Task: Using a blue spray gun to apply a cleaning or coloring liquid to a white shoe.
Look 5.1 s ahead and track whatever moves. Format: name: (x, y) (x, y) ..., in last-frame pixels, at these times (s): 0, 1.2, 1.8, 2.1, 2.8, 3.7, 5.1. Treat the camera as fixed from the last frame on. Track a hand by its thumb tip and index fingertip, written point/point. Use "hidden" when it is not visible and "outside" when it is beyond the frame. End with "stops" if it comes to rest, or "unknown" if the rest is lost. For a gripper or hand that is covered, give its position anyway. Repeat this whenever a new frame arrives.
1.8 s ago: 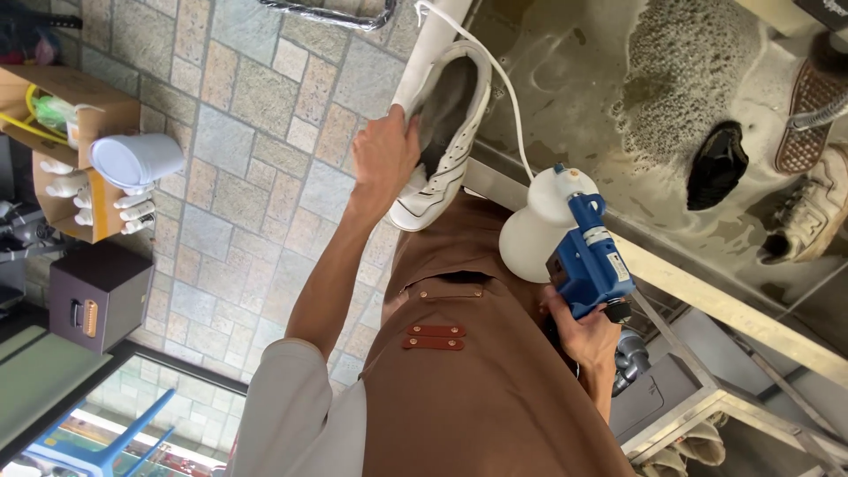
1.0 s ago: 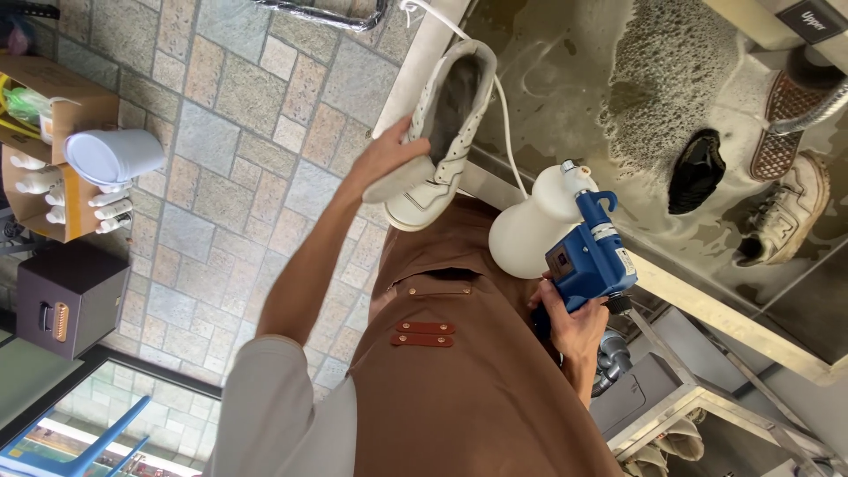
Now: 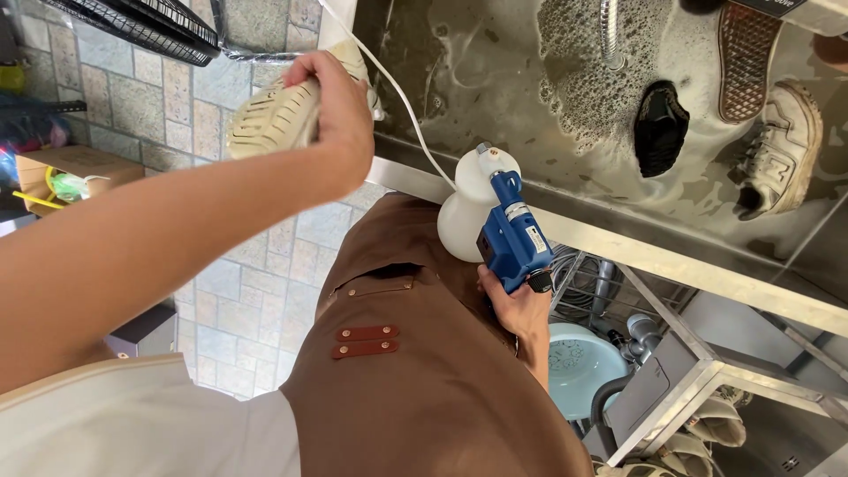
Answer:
white sneaker without laces: (289, 113) (355, 72) (252, 83) (336, 97) (485, 134) (481, 126) (493, 126)
blue spray gun with white bottle: (500, 223) (483, 257) (441, 269) (475, 282) (521, 298) (543, 234) (516, 222)
left hand: (271, 139)/(327, 75) (316, 38)/(333, 45) (225, 94)/(229, 81) (313, 88)/(325, 86) (474, 132)/(463, 90) (468, 119)/(466, 82) (477, 128)/(478, 80)
right hand: (483, 269)/(494, 261) (483, 310)/(485, 302) (449, 319)/(454, 298) (465, 324)/(477, 321) (486, 330)/(495, 328) (506, 268)/(518, 263) (487, 258)/(495, 271)

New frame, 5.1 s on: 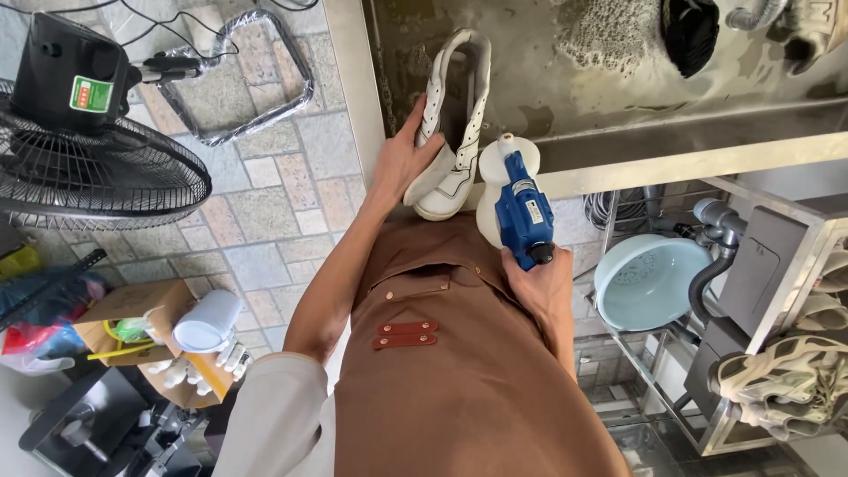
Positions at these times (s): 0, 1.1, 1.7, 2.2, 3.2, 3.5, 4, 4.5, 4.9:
white sneaker without laces: (453, 126) (447, 122) (447, 120) (446, 120) (442, 118) (431, 110) stops
left hand: (439, 136)/(419, 93) (434, 127)/(415, 88) (434, 128)/(414, 90) (433, 127)/(415, 89) (432, 112)/(419, 79) (424, 94)/(415, 70) stops

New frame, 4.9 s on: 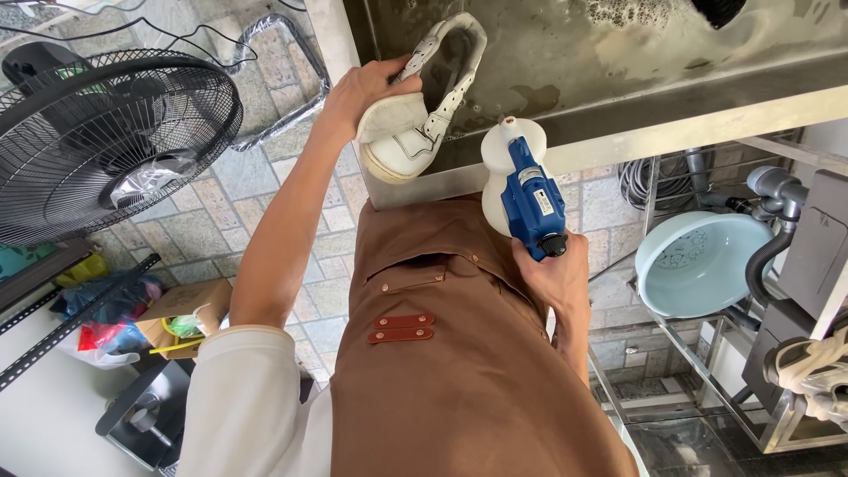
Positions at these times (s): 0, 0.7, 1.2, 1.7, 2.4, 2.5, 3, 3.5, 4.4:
blue spray gun with white bottle: (525, 187) (535, 206) (528, 204) stops
left hand: (418, 82)/(408, 61) (408, 90)/(400, 63) (417, 88)/(413, 53) (417, 92)/(415, 60) (417, 96)/(416, 62) stops
right hand: (517, 241)/(531, 248) (517, 257)/(529, 254) (514, 258)/(523, 265) (511, 259)/(521, 263) (511, 255)/(523, 260) (512, 256)/(525, 262) (510, 257)/(523, 259) (515, 254)/(530, 254) (516, 257)/(531, 259)

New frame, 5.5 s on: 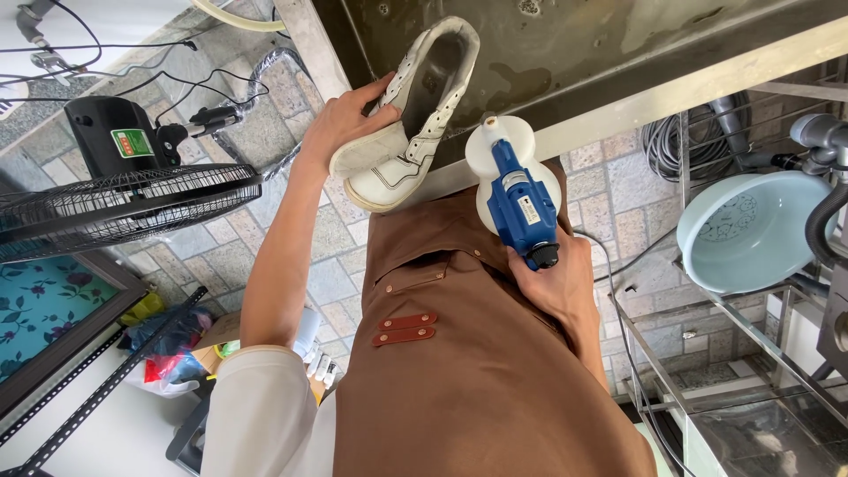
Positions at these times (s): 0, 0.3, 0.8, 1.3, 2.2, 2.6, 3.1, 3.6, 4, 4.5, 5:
white sneaker without laces: (415, 114) (414, 113) (413, 113) (413, 117) (414, 120) (414, 120) (413, 118) (402, 114) (398, 151) (385, 114) (363, 61)
blue spray gun with white bottle: (517, 193) (512, 194) (513, 191) (516, 191) (514, 190) (518, 189) (516, 188) (538, 186) (556, 199) stops
left hand: (394, 110)/(391, 74) (394, 109)/(391, 74) (393, 110)/(390, 73) (394, 114)/(391, 78) (394, 118)/(394, 79) (396, 117)/(394, 81) (394, 115)/(391, 78) (362, 131)/(367, 113) (358, 171)/(367, 130) (370, 157)/(354, 99) (368, 79)/(371, 33)
right hand: (512, 248)/(528, 243) (509, 250)/(521, 240) (509, 249)/(527, 248) (511, 248)/(526, 244) (511, 247)/(527, 242) (513, 247)/(528, 245) (511, 246)/(526, 239) (524, 245)/(533, 240) (533, 251)/(539, 239) stops

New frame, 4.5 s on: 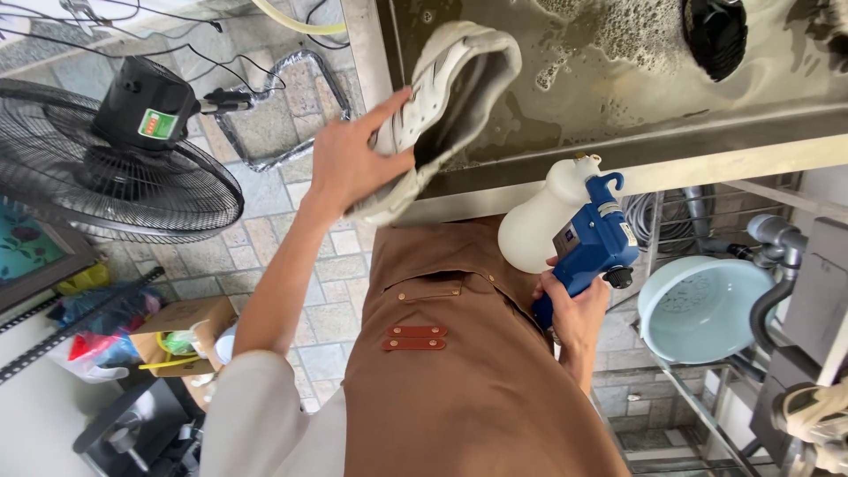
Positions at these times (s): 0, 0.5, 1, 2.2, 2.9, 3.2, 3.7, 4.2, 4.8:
white sneaker without laces: (435, 117) (422, 64) (432, 102) (379, 124) (383, 124) (396, 94) (390, 86) (401, 90) (405, 91)
blue spray gun with white bottle: (576, 232) (576, 232) (576, 229) (579, 233) (577, 237) (560, 232) (540, 238) (521, 234) (521, 234)
left hand: (411, 154)/(409, 96) (422, 82)/(436, 41) (445, 91)/(415, 71) (370, 125)/(349, 90) (309, 131)/(312, 117) (378, 93)/(345, 64) (342, 101)/(316, 87) (363, 109)/(319, 84) (368, 113)/(325, 83)
right hand: (547, 274)/(550, 265) (544, 274)/(547, 264) (544, 273)/(547, 265) (547, 276)/(551, 265) (545, 279)/(551, 270) (539, 282)/(553, 274) (531, 292)/(546, 278) (522, 291)/(538, 275) (522, 292)/(541, 274)

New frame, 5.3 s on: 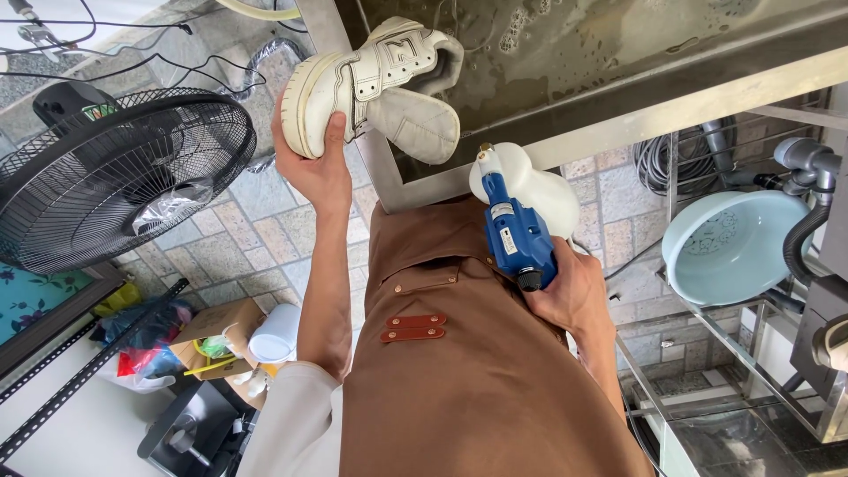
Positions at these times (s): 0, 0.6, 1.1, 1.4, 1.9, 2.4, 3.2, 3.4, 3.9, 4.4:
left hand: (340, 113)/(290, 87) (346, 116)/(294, 89) (340, 117)/(290, 91) (339, 118)/(289, 92) (348, 120)/(295, 92) (349, 119)/(295, 91) (355, 122)/(302, 91) (340, 118)/(290, 93) (335, 120)/(285, 97) (332, 119)/(282, 98)

